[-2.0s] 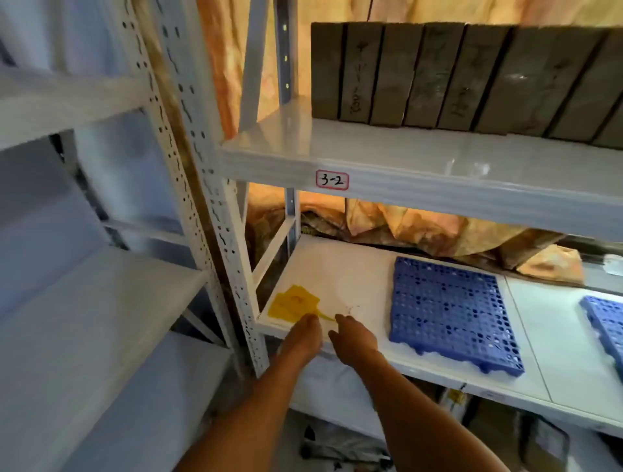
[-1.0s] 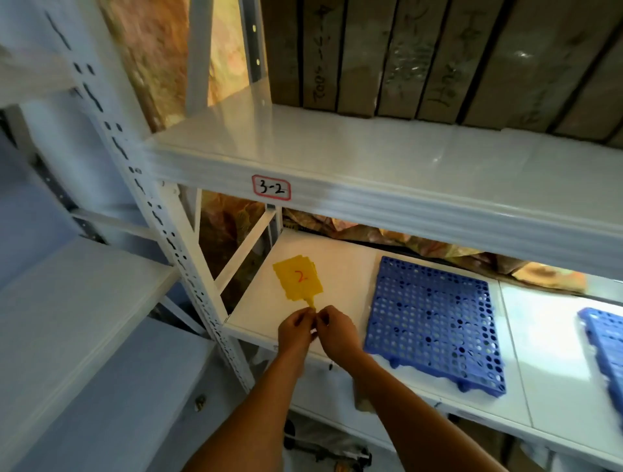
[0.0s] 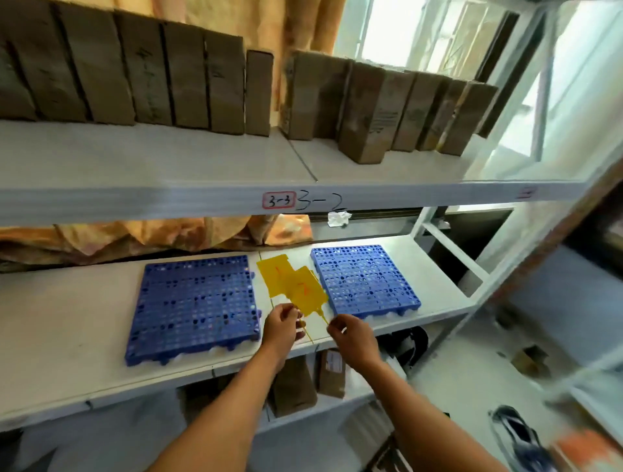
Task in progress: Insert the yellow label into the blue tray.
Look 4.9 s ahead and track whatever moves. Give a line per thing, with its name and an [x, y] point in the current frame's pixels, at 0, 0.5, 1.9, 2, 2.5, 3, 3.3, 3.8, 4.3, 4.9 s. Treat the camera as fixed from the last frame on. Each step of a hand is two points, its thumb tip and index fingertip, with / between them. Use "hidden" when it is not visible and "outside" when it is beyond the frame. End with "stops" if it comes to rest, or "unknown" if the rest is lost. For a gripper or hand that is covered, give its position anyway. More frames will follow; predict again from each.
yellow label marked 2: [306, 290] [371, 287] [368, 303] stops
yellow label marked 1: [276, 274] [347, 273] [316, 280] [308, 278] [197, 306] [162, 338] [180, 328] [183, 330] [189, 329] [189, 329]
left hand: [293, 310]/[298, 309] [363, 299]/[366, 296] [339, 301]/[342, 299] [335, 299]/[338, 297] [242, 316]/[249, 315] [209, 336]/[211, 333] [214, 331]/[223, 325] [208, 331]/[220, 328] [190, 279]/[179, 280] [20, 207]/[51, 193]
right hand: [327, 326]/[329, 330] [407, 300]/[406, 301] [390, 281]/[390, 280] [367, 283]/[370, 285] [248, 313]/[254, 315] [215, 323]/[216, 327] [231, 321]/[231, 324] [237, 320]/[234, 321] [225, 273]/[233, 282] [73, 219]/[114, 228]

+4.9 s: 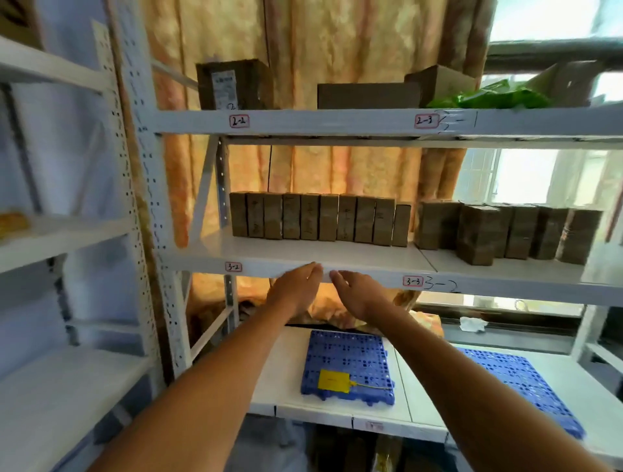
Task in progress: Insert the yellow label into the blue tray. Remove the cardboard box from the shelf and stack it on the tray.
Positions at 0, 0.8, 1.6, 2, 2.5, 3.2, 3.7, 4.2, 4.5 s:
cardboard box with 4-3 label: [238, 214] [238, 214] [240, 215] [230, 217] [233, 231] [293, 317] [300, 350] [314, 349] [316, 338]
cardboard box marked 2002: [255, 215] [255, 215] [253, 215] [248, 218] [261, 227] [332, 318] [330, 359] [339, 356] [339, 342]
left hand: [318, 265]/[317, 264] [237, 217]/[237, 211] [221, 197]/[236, 204] [213, 195]/[227, 203] [218, 199]/[224, 216] [284, 294]/[295, 303] [290, 334]/[289, 338] [307, 342]/[302, 341] [319, 337]/[310, 329]
right hand: [331, 271]/[334, 280] [250, 217]/[252, 215] [240, 196]/[255, 197] [228, 193]/[238, 190] [251, 209]/[256, 196] [329, 295]/[345, 289] [331, 340]/[333, 340] [335, 345]/[347, 344] [327, 337]/[340, 332]

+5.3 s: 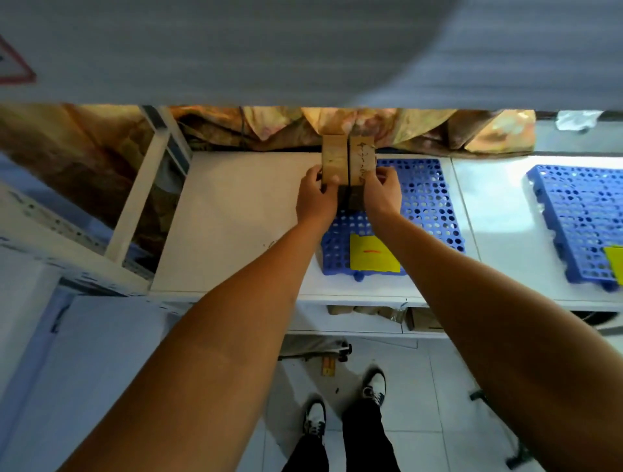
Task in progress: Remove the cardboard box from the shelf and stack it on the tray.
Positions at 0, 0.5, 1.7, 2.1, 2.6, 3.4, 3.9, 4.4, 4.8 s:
cardboard box with 4-4 label: hidden hidden hidden hidden hidden hidden hidden outside [380, 320]
taped cardboard box marked 2-2: outside outside outside outside outside outside hidden outside [451, 309]
left hand: [333, 174]/[321, 167] [330, 156]/[323, 144] unknown
right hand: [370, 171]/[371, 173] [385, 152]/[379, 160] unknown

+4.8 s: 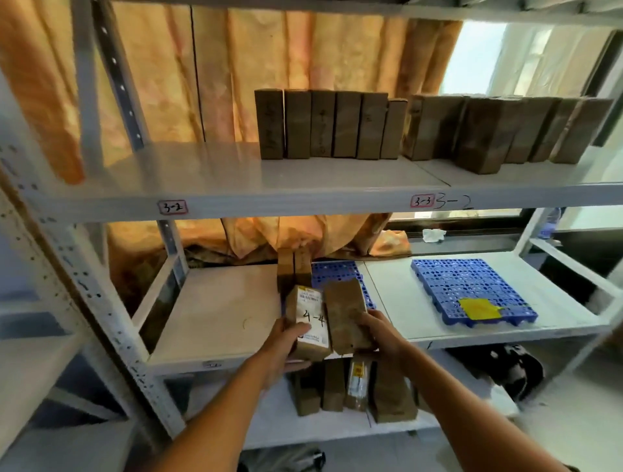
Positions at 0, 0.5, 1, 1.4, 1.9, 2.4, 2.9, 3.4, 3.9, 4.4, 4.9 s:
cardboard box with 4-4 label: [309, 322] [322, 280] [331, 273] [336, 263] [330, 271] stops
taped cardboard box marked 2-2: [348, 315] [356, 275] [353, 262] [353, 266] [345, 271] [342, 275] [344, 270] stops
cardboard box marked 1-4: [270, 124] [270, 124] [270, 124] [270, 124] [270, 124] [270, 124] [270, 124] [270, 124] [270, 124] [270, 124] [263, 113]
cardboard box with yellow sticker: [298, 124] [298, 124] [298, 124] [298, 124] [298, 124] [298, 124] [298, 124] [298, 124] [298, 124] [298, 124] [288, 108]
left hand: [310, 327]/[302, 322] [329, 292]/[316, 287] [344, 277]/[325, 280] [346, 270]/[322, 265] [291, 264]/[285, 272] [296, 263]/[277, 272] [283, 250]/[278, 258] [294, 218]/[302, 234] [246, 121]/[241, 119] [270, 137]/[243, 118] [283, 144]/[265, 122]
right hand: [350, 315]/[356, 317] [353, 272]/[364, 276] [347, 263]/[362, 271] [355, 268]/[360, 269] [346, 263]/[349, 265] [347, 260]/[348, 268] [382, 259]/[377, 271] [375, 234]/[362, 243] [323, 151]/[324, 154] [292, 135]/[313, 107] [275, 116]/[306, 97]

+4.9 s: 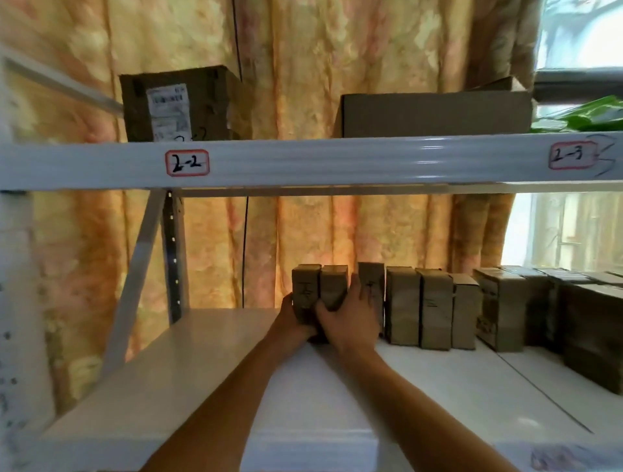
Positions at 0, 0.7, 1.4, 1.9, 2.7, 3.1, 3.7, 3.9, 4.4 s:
cardboard box marked 1-4: [306, 292] [297, 304] [285, 390] outside outside outside outside stops
cardboard box with yellow sticker: [334, 289] [334, 308] [375, 406] outside outside outside outside outside outside
left hand: [327, 330]/[307, 299] [295, 320]/[297, 316] [267, 418]/[274, 416] outside outside outside outside outside outside
right hand: [319, 300]/[353, 276] [341, 289]/[360, 283] [411, 398]/[383, 399] outside outside outside outside outside outside

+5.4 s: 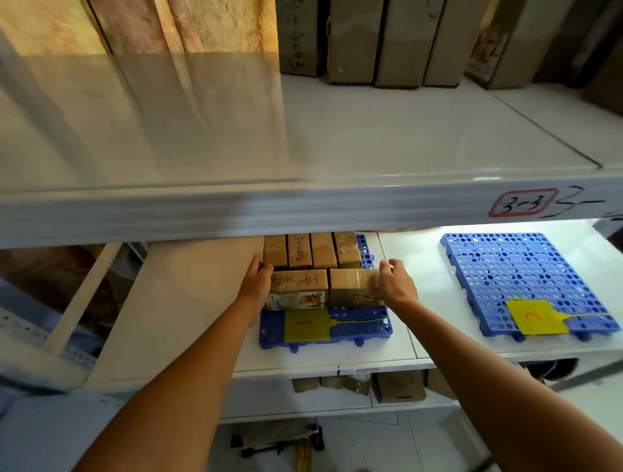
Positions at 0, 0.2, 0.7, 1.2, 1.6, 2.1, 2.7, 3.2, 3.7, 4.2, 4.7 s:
cardboard box with yellow sticker: [355, 287] [366, 295] stops
cardboard box with 2-4 label: [300, 38] [300, 38] [300, 38] [300, 38] [300, 38] [300, 38] [318, 27] [314, 55] [287, 210] [250, 353] [277, 307]
cardboard box with 4-4 label and orange mark: [353, 42] [353, 42] [353, 42] [353, 42] [353, 42] [353, 42] outside [398, 16] [475, 303] [316, 466] [322, 344]
left hand: [270, 267]/[261, 254] [257, 260]/[259, 253] [230, 267]/[238, 247] [255, 282]/[259, 180] [298, 27]/[295, 50] outside [338, 16]/[302, 3] [343, 41]/[292, 26] [219, 335]/[270, 288] [184, 460]/[229, 450] [246, 333]/[249, 336]
right hand: [383, 261]/[388, 262] [393, 256]/[399, 256] [393, 263]/[385, 242] [551, 346]/[525, 199] [519, 99]/[520, 37] [360, 25]/[382, 14] [332, 30]/[381, 8] [348, 88]/[403, 36] outside/[557, 296] outside [326, 370]/[343, 343]

